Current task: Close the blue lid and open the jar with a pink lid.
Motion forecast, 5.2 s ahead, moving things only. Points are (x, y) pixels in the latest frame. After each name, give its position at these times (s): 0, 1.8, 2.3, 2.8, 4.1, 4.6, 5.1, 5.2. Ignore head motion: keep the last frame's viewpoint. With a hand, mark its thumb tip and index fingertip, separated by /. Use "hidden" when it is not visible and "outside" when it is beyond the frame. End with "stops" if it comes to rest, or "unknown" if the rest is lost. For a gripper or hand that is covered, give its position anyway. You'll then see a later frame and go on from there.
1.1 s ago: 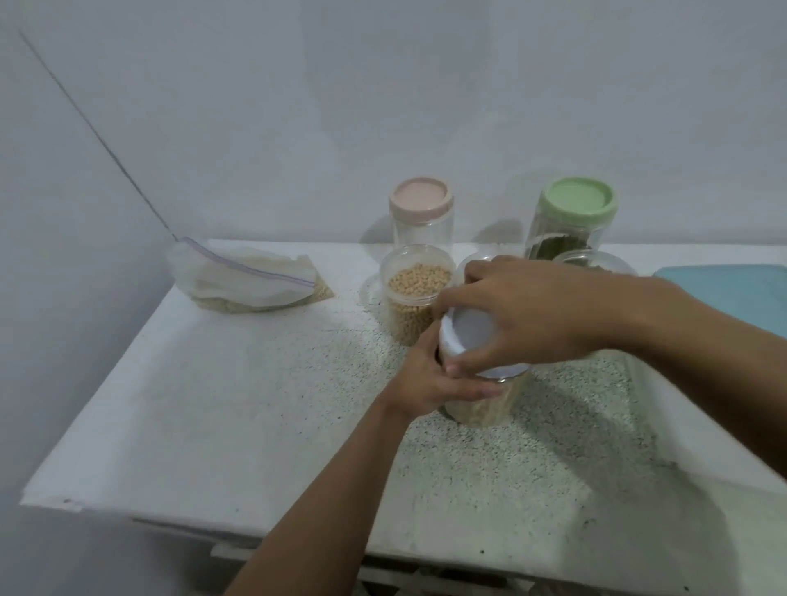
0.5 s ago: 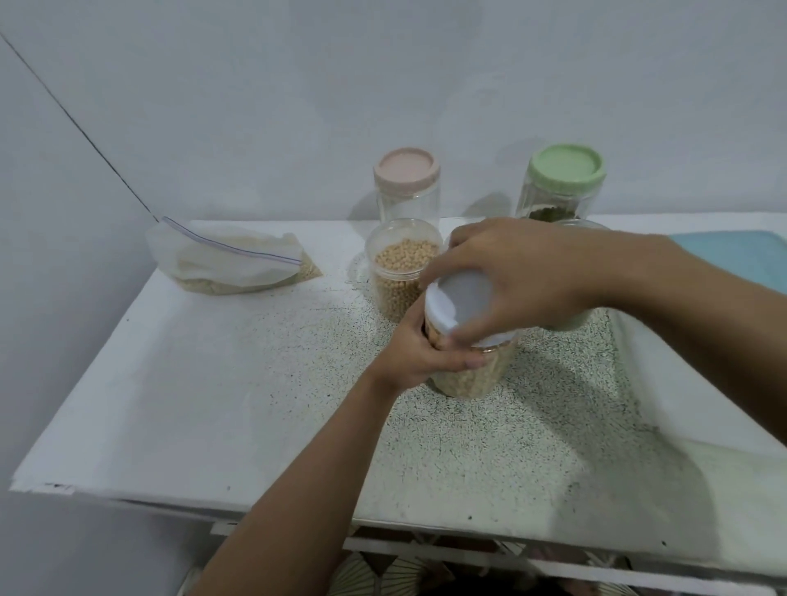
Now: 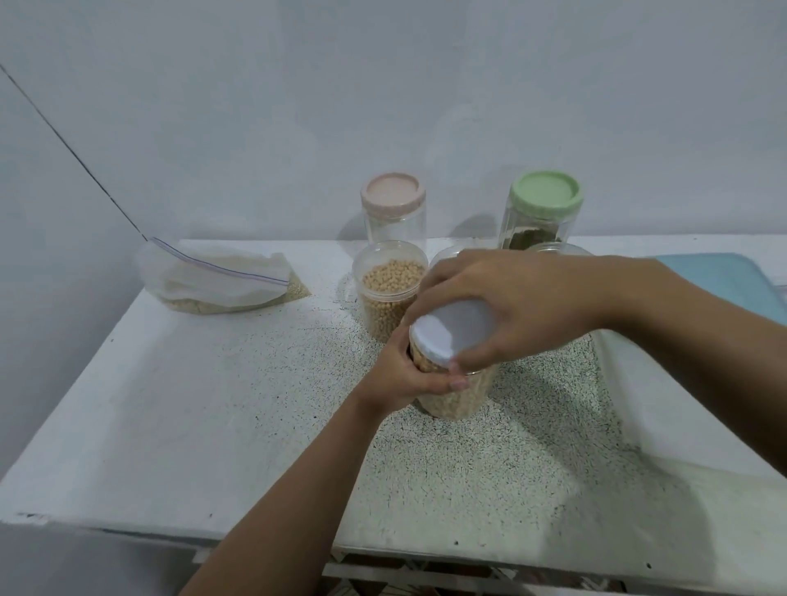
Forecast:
light blue jar lid: (453, 333) (463, 325) (501, 106) (475, 130) (468, 193) stops
clear jar of corn kernels: (454, 379) (466, 375) (499, 193) (471, 178) (458, 233) stops
pink jar lid: (392, 194) (392, 194) (392, 194) (392, 194) (386, 191) (319, 112) (314, 241) (325, 270)
clear plastic jar with label: (396, 230) (396, 230) (396, 230) (396, 230) (391, 234) (312, 177) (327, 316) (338, 336)
left hand: (480, 377)/(461, 314) (418, 299)/(438, 316) (446, 73)/(456, 143) (455, 95)/(443, 159) (363, 171)/(381, 194) (267, 102)/(302, 112) (302, 298)/(310, 234) (339, 354)/(326, 259)
right hand: (444, 370)/(400, 317) (441, 368)/(463, 280) (484, 116)/(498, 57) (450, 149)/(476, 90) (366, 212)/(375, 167) (286, 142)/(310, 85) (286, 270)/(293, 200) (302, 306)/(297, 222)

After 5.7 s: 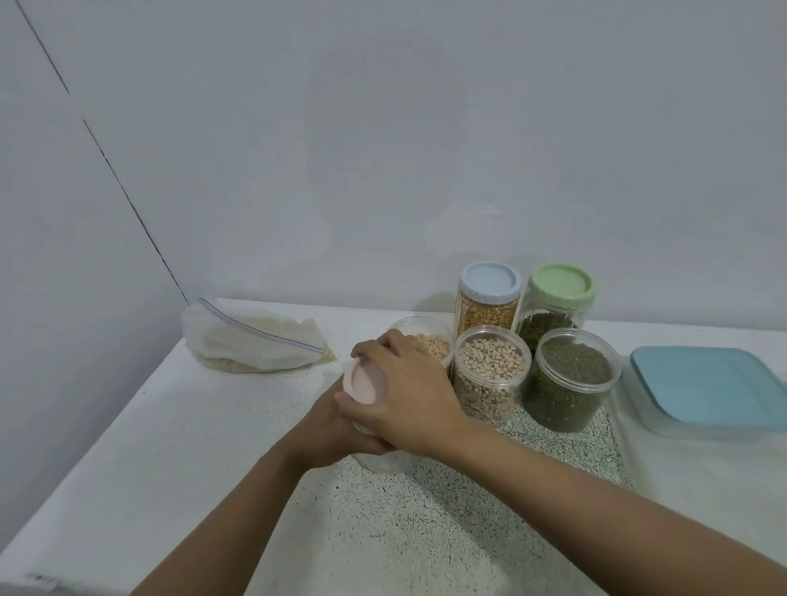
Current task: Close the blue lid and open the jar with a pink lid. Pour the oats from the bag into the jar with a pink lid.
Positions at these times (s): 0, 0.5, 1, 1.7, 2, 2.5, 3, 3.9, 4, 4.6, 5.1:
pink jar lid: (373, 381) (373, 380) (373, 382) (367, 391) (368, 385) (439, 333) (469, 446) (471, 478) (469, 477) (467, 467) (467, 467)
clear plastic jar with label: (384, 440) (386, 432) (383, 430) (382, 434) (381, 433) (389, 418) (400, 421) (406, 424) (406, 424) (402, 406) (402, 406)
left hand: (392, 444)/(391, 376) (395, 438)/(393, 366) (393, 443)/(403, 375) (395, 446)/(392, 379) (395, 443)/(395, 380) (399, 446)/(392, 379) (414, 454)/(400, 385) (390, 459)/(393, 389) (392, 459)/(392, 386) (288, 348)/(293, 339) (210, 314)/(218, 311)
right hand: (334, 391)/(351, 349) (332, 399)/(335, 352) (322, 382)/(352, 346) (351, 423)/(331, 382) (331, 416)/(330, 365) (418, 330)/(412, 313) (477, 425)/(456, 402) (472, 438)/(466, 434) (475, 451)/(468, 447) (386, 310)/(381, 312) (252, 321)/(260, 320)

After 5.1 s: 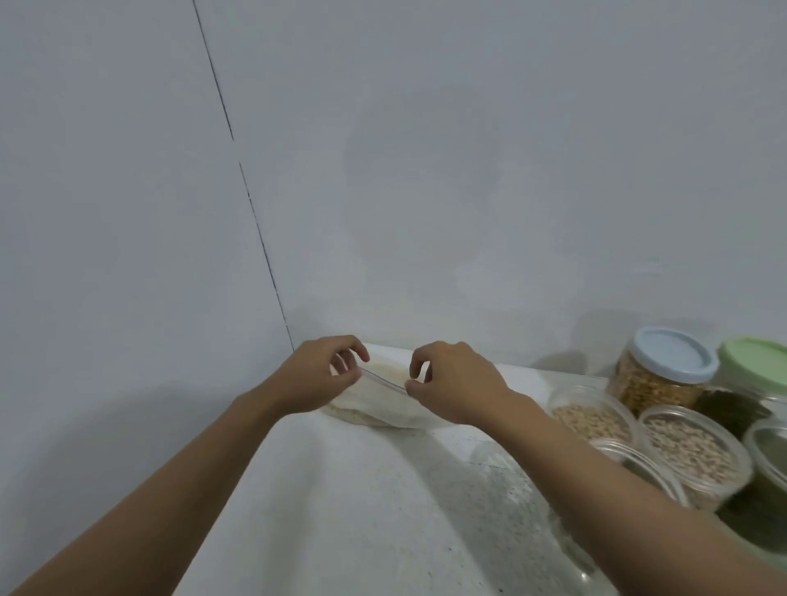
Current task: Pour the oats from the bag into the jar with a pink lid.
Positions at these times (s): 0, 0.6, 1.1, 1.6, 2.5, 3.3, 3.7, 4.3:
zip bag of oats: (384, 396) (370, 399) (350, 374) (347, 387) (445, 494) (443, 487) (429, 447) (427, 460)
left hand: (359, 367)/(367, 364) (373, 380)/(379, 380) (370, 347)/(366, 355) (383, 315)/(373, 327) (444, 399)/(455, 413) (426, 395)/(432, 418) (368, 379)/(362, 408) (382, 370)/(383, 403)
right hand: (408, 380)/(412, 379) (391, 397)/(399, 383) (381, 357)/(387, 350) (398, 315)/(399, 314) (441, 383)/(434, 379) (458, 393)/(457, 402) (483, 387)/(465, 355) (423, 357)/(436, 364)

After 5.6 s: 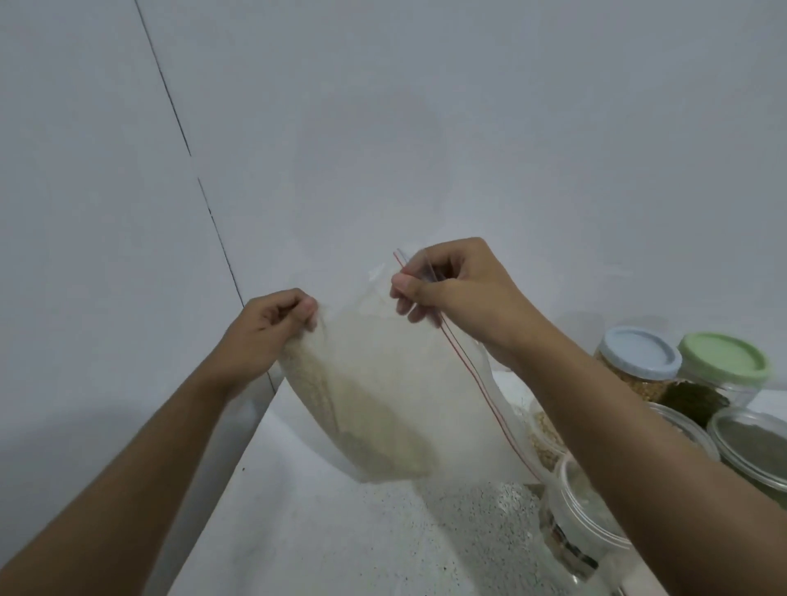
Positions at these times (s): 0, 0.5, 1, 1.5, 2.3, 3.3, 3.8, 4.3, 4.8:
zip bag of oats: (400, 393) (405, 402) (400, 403) (399, 398) (419, 281) (529, 346) (543, 352) (555, 351) (570, 354)
left hand: (313, 300)/(312, 331) (324, 331)/(326, 355) (291, 356)/(296, 360) (300, 346)/(320, 348) (292, 182)/(314, 204) (369, 182)/(398, 215) (381, 163)/(410, 201) (399, 148)/(427, 193) (422, 130)/(448, 183)
right hand: (398, 281)/(401, 298) (427, 305)/(426, 320) (422, 309)/(420, 322) (418, 308)/(414, 320) (507, 159)/(499, 165) (681, 218)/(670, 219) (716, 233)/(708, 236) (730, 236)/(743, 242) (761, 248)/(764, 255)

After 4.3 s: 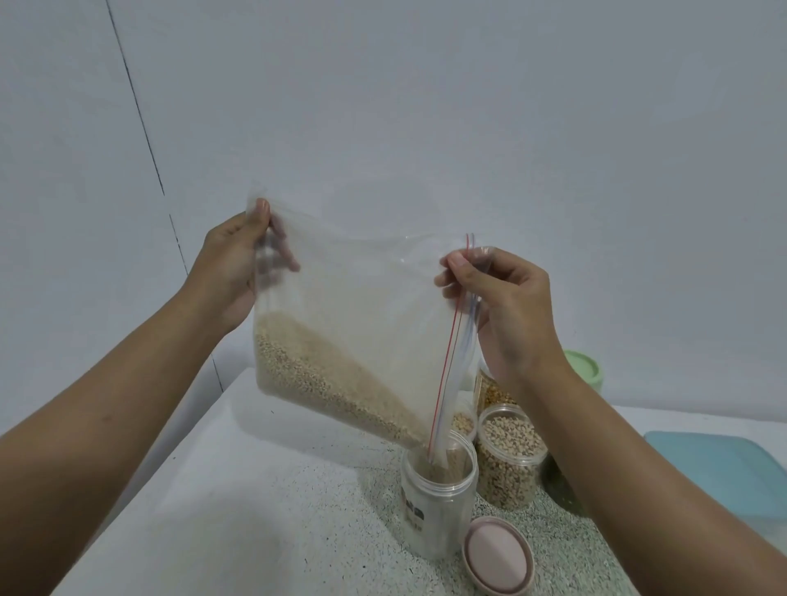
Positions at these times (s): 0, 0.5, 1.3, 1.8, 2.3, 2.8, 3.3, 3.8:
left hand: (269, 202)/(285, 230) (278, 192)/(295, 225) (285, 197)/(300, 226) (289, 192)/(304, 224) stops
right hand: (450, 262)/(447, 265) (469, 270)/(464, 273) (470, 271)/(465, 273) (472, 270)/(470, 273) stops

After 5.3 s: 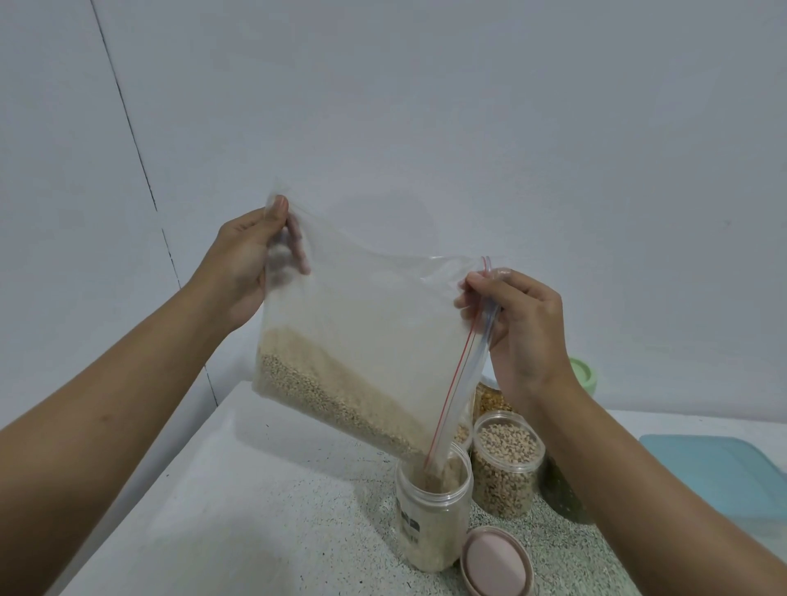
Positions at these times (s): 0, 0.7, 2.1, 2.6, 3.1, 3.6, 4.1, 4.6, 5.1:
left hand: (286, 199)/(299, 234) (291, 199)/(304, 237) (299, 194)/(314, 234) (298, 195)/(312, 234) (299, 194)/(313, 236) (296, 200)/(311, 236) (300, 197)/(314, 236) (308, 198)/(320, 234) (308, 195)/(319, 233)
right hand: (467, 282)/(465, 286) (469, 282)/(466, 288) (474, 285)/(472, 293) (472, 284)/(468, 292) (473, 286)/(468, 296) (476, 282)/(472, 290) (478, 282)/(473, 290) (485, 284)/(480, 291) (487, 285)/(481, 292)

